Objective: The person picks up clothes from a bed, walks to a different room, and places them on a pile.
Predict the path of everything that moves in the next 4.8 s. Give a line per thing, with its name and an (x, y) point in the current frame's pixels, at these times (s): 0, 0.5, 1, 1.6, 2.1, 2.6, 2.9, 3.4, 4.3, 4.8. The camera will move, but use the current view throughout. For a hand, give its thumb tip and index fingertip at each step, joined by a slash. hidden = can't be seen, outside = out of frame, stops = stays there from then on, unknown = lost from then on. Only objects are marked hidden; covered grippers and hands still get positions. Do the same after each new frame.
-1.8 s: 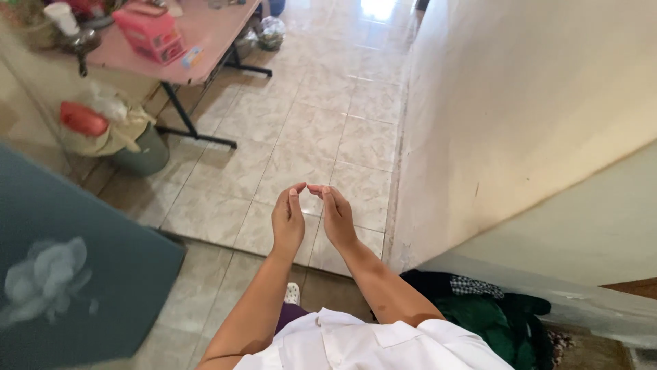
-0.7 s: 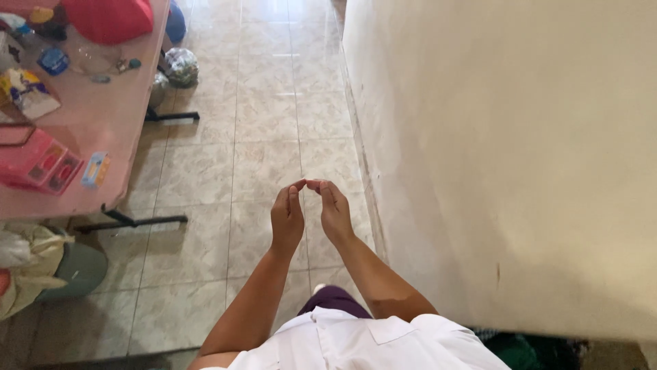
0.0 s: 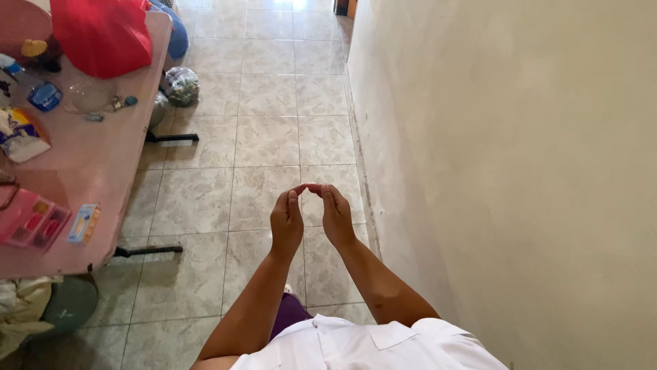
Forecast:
left hand: (293, 192)/(304, 186) (262, 109)/(272, 107) (279, 52)/(289, 53) (290, 2)/(298, 5) outside outside outside outside outside outside
right hand: (326, 186)/(310, 186) (295, 107)/(281, 107) (307, 51)/(295, 54) outside/(304, 3) outside outside outside outside outside outside

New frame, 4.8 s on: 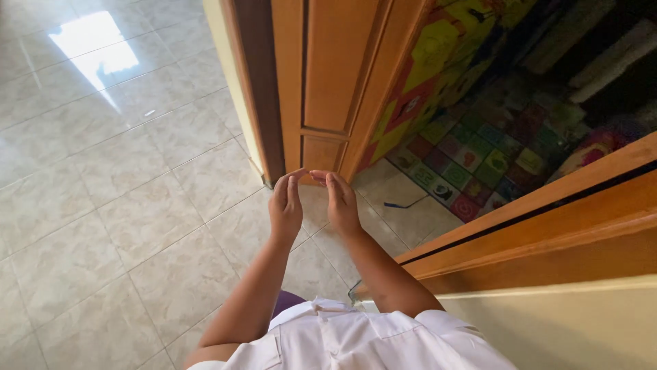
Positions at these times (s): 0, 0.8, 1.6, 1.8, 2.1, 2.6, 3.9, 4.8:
left hand: (293, 178)/(303, 171) (349, 85)/(360, 90) (450, 82)/(457, 88) (467, 79)/(474, 86) (483, 73)/(490, 81) (525, 57)/(529, 64) outside outside
right hand: (331, 175)/(314, 173) (374, 98)/(365, 94) (473, 101)/(464, 98) (486, 103)/(477, 101) (505, 92)/(497, 89) (546, 73)/(536, 71) outside outside

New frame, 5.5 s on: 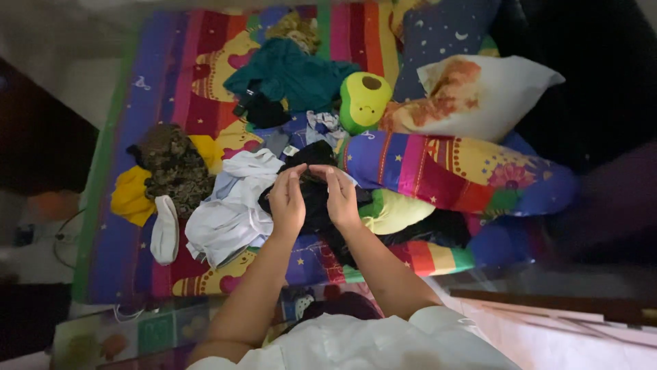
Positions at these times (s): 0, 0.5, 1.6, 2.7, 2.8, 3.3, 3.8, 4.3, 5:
bundle of black clothes: (313, 190) (313, 190) (308, 172) (301, 168) (299, 161) (290, 159) (300, 175) stops
left hand: (292, 173)/(303, 168) (285, 156)/(293, 152) (286, 189)/(283, 184) (287, 167)/(255, 157) (305, 175)/(284, 163) (282, 161)/(261, 159) (291, 161)/(278, 140) (294, 165)/(276, 153) (293, 168)/(276, 154)
right hand: (330, 169)/(312, 169) (315, 150)/(303, 150) (298, 189)/(294, 172) (310, 157)/(319, 143) (309, 148)/(318, 133) (294, 161)/(315, 141) (313, 165)/(323, 138) (301, 166)/(319, 149) (305, 168)/(318, 148)

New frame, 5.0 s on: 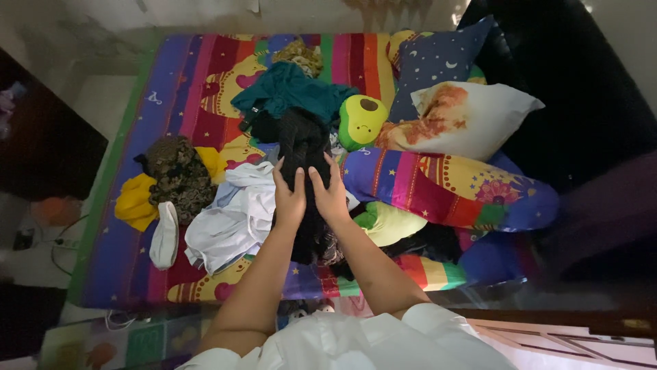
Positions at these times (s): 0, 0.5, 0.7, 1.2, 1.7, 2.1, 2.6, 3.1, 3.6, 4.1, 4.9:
bundle of black clothes: (306, 181) (314, 181) (338, 185) (450, 236) outside outside outside outside outside outside outside
left hand: (300, 170)/(285, 157) (312, 176)/(293, 160) (334, 182)/(320, 164) (448, 230)/(437, 207) outside/(631, 359) outside outside outside outside outside outside
right hand: (312, 170)/(324, 153) (321, 174)/(334, 158) (345, 182)/(358, 167) (461, 237)/(478, 231) outside outside outside outside outside outside outside

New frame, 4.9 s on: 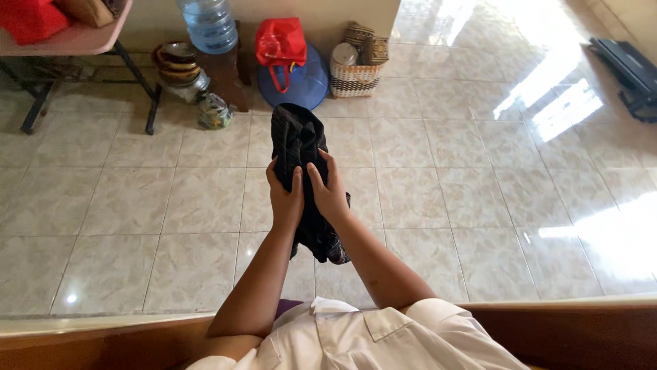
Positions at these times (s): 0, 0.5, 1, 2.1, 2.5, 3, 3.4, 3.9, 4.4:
bundle of black clothes: (305, 178) (244, 128) (166, 81) outside outside outside outside outside outside
left hand: (298, 169)/(278, 157) (233, 114)/(215, 110) (152, 70)/(134, 72) outside outside outside outside outside outside
right hand: (310, 166)/(318, 151) (245, 111)/(251, 99) (162, 66)/(168, 57) outside outside outside outside outside outside

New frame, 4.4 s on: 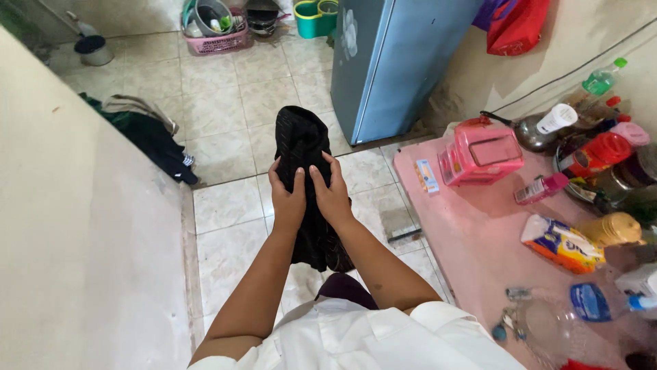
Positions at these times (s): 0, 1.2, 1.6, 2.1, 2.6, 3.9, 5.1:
bundle of black clothes: (308, 184) outside outside outside outside outside outside
left hand: (300, 170)/(283, 157) outside outside outside outside outside outside
right hand: (312, 169)/(320, 152) outside outside outside outside outside outside

